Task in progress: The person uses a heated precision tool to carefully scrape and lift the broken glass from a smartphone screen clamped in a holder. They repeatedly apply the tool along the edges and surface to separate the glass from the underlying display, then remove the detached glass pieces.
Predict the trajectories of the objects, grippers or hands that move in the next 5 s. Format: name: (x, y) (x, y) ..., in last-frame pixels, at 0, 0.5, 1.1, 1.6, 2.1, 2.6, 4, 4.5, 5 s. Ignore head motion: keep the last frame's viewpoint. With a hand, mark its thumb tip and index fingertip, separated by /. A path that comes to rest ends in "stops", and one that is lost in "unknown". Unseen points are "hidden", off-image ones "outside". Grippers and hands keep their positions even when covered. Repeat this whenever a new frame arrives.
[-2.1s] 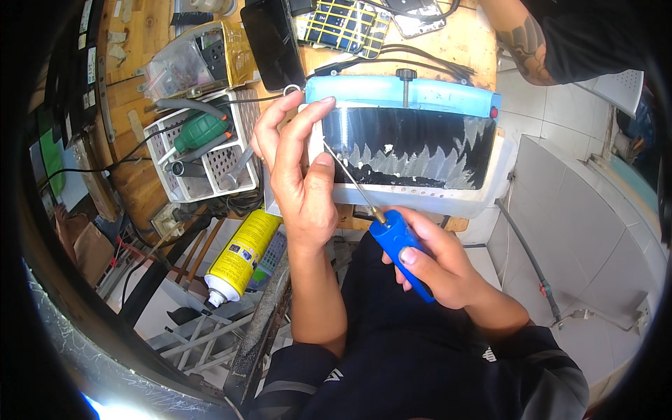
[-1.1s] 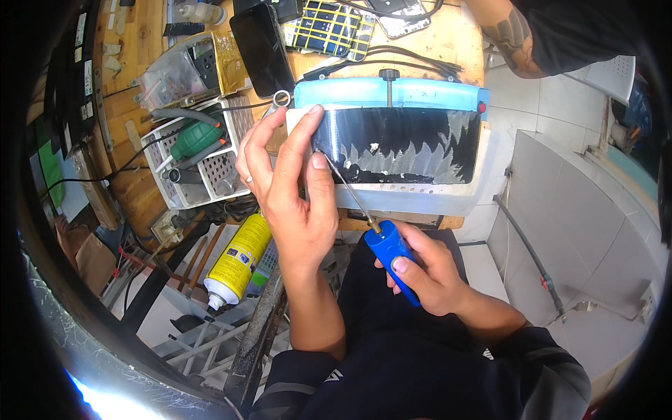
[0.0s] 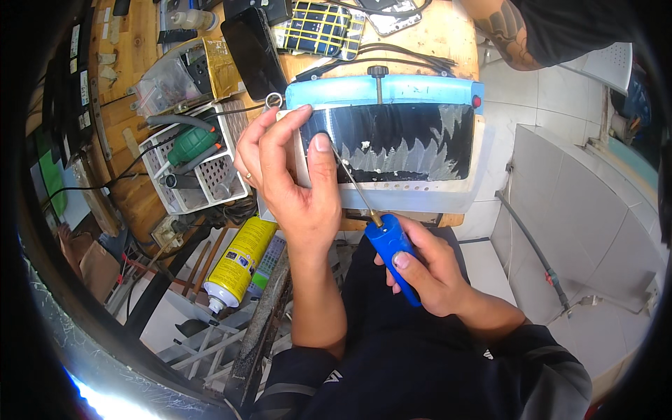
blue rotary glue remover tool with metal rod: (387, 241) (391, 242) (393, 248) (390, 245) (396, 241) (394, 246) (394, 249) (406, 256) (383, 293)
left hand: (325, 142)/(305, 111) (320, 137)/(301, 113) (326, 152)/(306, 115) (332, 145)/(300, 111) (330, 147)/(301, 110) (336, 145)/(322, 124) (348, 153)/(318, 152) (324, 165)/(317, 155) (289, 248)/(303, 250)
right hand: (396, 257)/(383, 217) (399, 259)/(387, 218) (400, 265)/(391, 222) (398, 264)/(389, 219) (399, 261)/(392, 216) (397, 265)/(394, 222) (400, 268)/(398, 225) (408, 275)/(405, 230) (413, 282)/(356, 271)

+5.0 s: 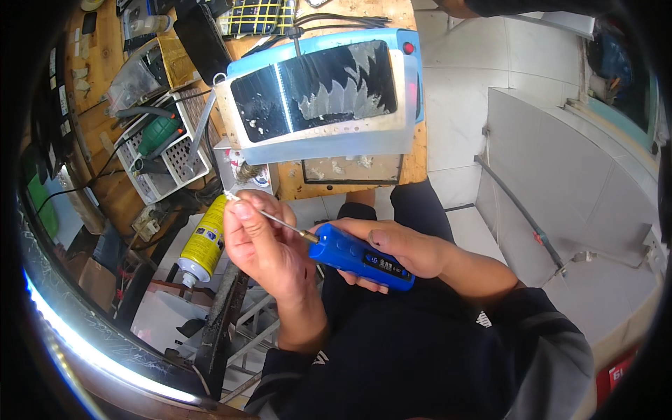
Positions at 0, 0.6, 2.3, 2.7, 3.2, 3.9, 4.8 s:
blue rotary glue remover tool with metal rod: (339, 249) (372, 164) (336, 203) (328, 193) (319, 193) (346, 206) (361, 208)
left hand: (240, 209)/(255, 212) (300, 194)/(296, 187) (254, 107)/(227, 84) (245, 113)/(216, 91) (239, 123)/(198, 96) (253, 133)/(268, 87) (287, 107)/(291, 89)
right hand: (363, 232)/(314, 231) (380, 199)/(368, 118) (347, 214)/(334, 171) (330, 212)/(323, 168) (326, 206)/(319, 159) (349, 224)/(339, 180) (366, 224)/(355, 183)

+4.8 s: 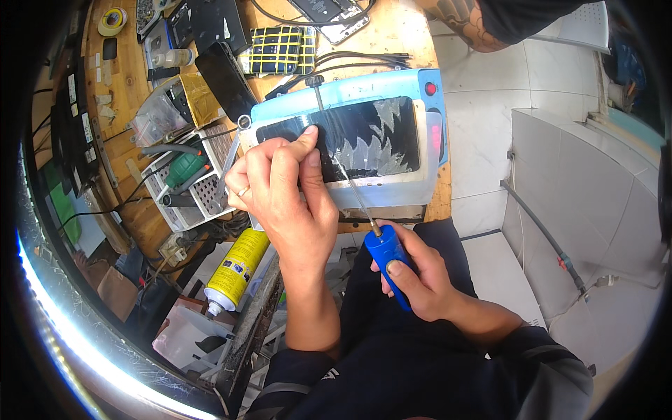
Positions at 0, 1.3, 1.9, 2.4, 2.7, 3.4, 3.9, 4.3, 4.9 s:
blue rotary glue remover tool with metal rod: (384, 249) (380, 251) (402, 254) (402, 256) (407, 255) (401, 261) (401, 260) (401, 260) (376, 244)
left hand: (312, 153)/(315, 135) (299, 220)/(293, 194) (340, 164)/(319, 160) (350, 167)/(318, 162) (354, 170)/(317, 163) (363, 169)/(314, 162) (369, 176)/(313, 165) (363, 177)/(311, 167) (299, 172)/(284, 160)
right hand: (389, 265)/(379, 224) (384, 268)/(373, 228) (401, 270)/(394, 228) (403, 273)/(399, 230) (406, 275)/(402, 232) (404, 279)/(400, 237) (403, 280)/(400, 237) (406, 278)/(403, 234) (385, 263)/(371, 221)

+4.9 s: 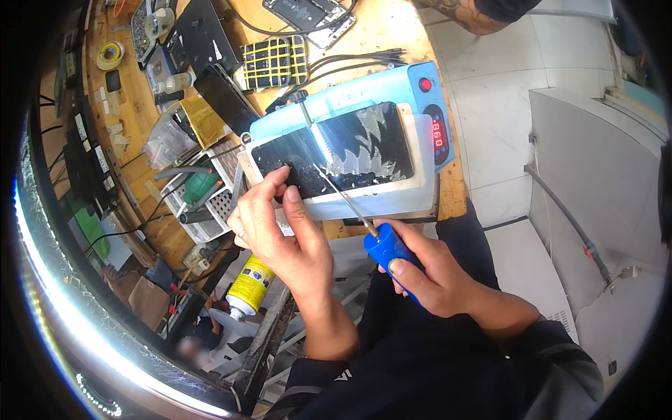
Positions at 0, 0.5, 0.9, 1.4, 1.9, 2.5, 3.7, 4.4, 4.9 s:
blue rotary glue remover tool with metal rod: (385, 248) (386, 250) (381, 245) (385, 250) (395, 247) (391, 250) (379, 285) (392, 247) (392, 251)
left hand: (300, 184)/(285, 174) (305, 173)/(288, 175) (296, 170)/(283, 172) (307, 161)/(282, 158) (315, 160)/(293, 151) (313, 162)/(296, 155) (187, 227)/(197, 220) (312, 160)/(294, 161) (307, 162)/(300, 159)
right hand: (394, 267)/(380, 225) (394, 266)/(380, 225) (385, 264)/(381, 219) (388, 268)/(381, 221) (400, 265)/(387, 220) (397, 268)/(386, 222) (392, 300)/(371, 248) (397, 267)/(389, 219) (398, 270)/(391, 223)

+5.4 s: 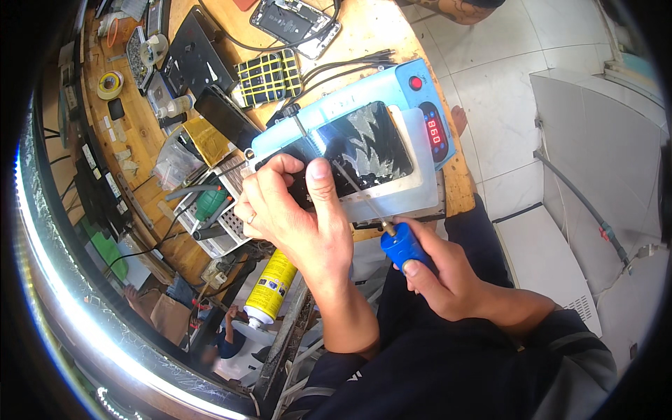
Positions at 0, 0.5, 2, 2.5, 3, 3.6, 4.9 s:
blue rotary glue remover tool with metal rod: (401, 247) (406, 248) (409, 276) (418, 254) (423, 259) (420, 260) (441, 254)
left hand: (306, 163)/(298, 168) (318, 157)/(294, 165) (336, 227)/(346, 231) (324, 181)/(320, 173) (345, 178)/(328, 170) (346, 178)/(331, 171) (393, 168)/(331, 164)
right hand: (408, 266)/(401, 222) (412, 267)/(405, 219) (417, 298)/(403, 241) (422, 270)/(413, 226) (429, 275)/(419, 232) (426, 277)/(417, 235) (444, 270)/(435, 229)

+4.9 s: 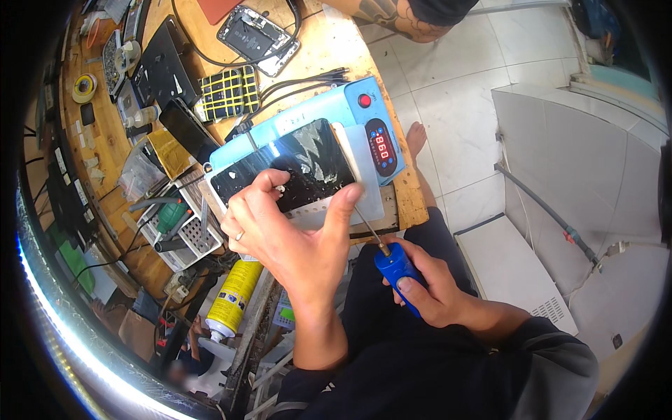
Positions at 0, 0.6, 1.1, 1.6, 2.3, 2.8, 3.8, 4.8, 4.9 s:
blue rotary glue remover tool with metal rod: (395, 266) (396, 266) (399, 264) (398, 267) (391, 270) (382, 272) (386, 278) (398, 268) (398, 268)
left hand: (343, 183)/(283, 179) (303, 194)/(284, 182) (347, 181)/(282, 183) (317, 191)/(285, 182) (296, 200)/(285, 183) (295, 201)/(287, 180) (306, 193)/(287, 187) (308, 185)/(285, 186) (310, 184)/(285, 185)
right hand: (399, 281)/(388, 242) (401, 285)/(388, 243) (403, 282)/(392, 241) (403, 286)/(391, 244) (396, 287)/(384, 246) (389, 290)/(377, 247) (390, 295)/(379, 252) (403, 287)/(390, 244) (403, 287)/(390, 244)

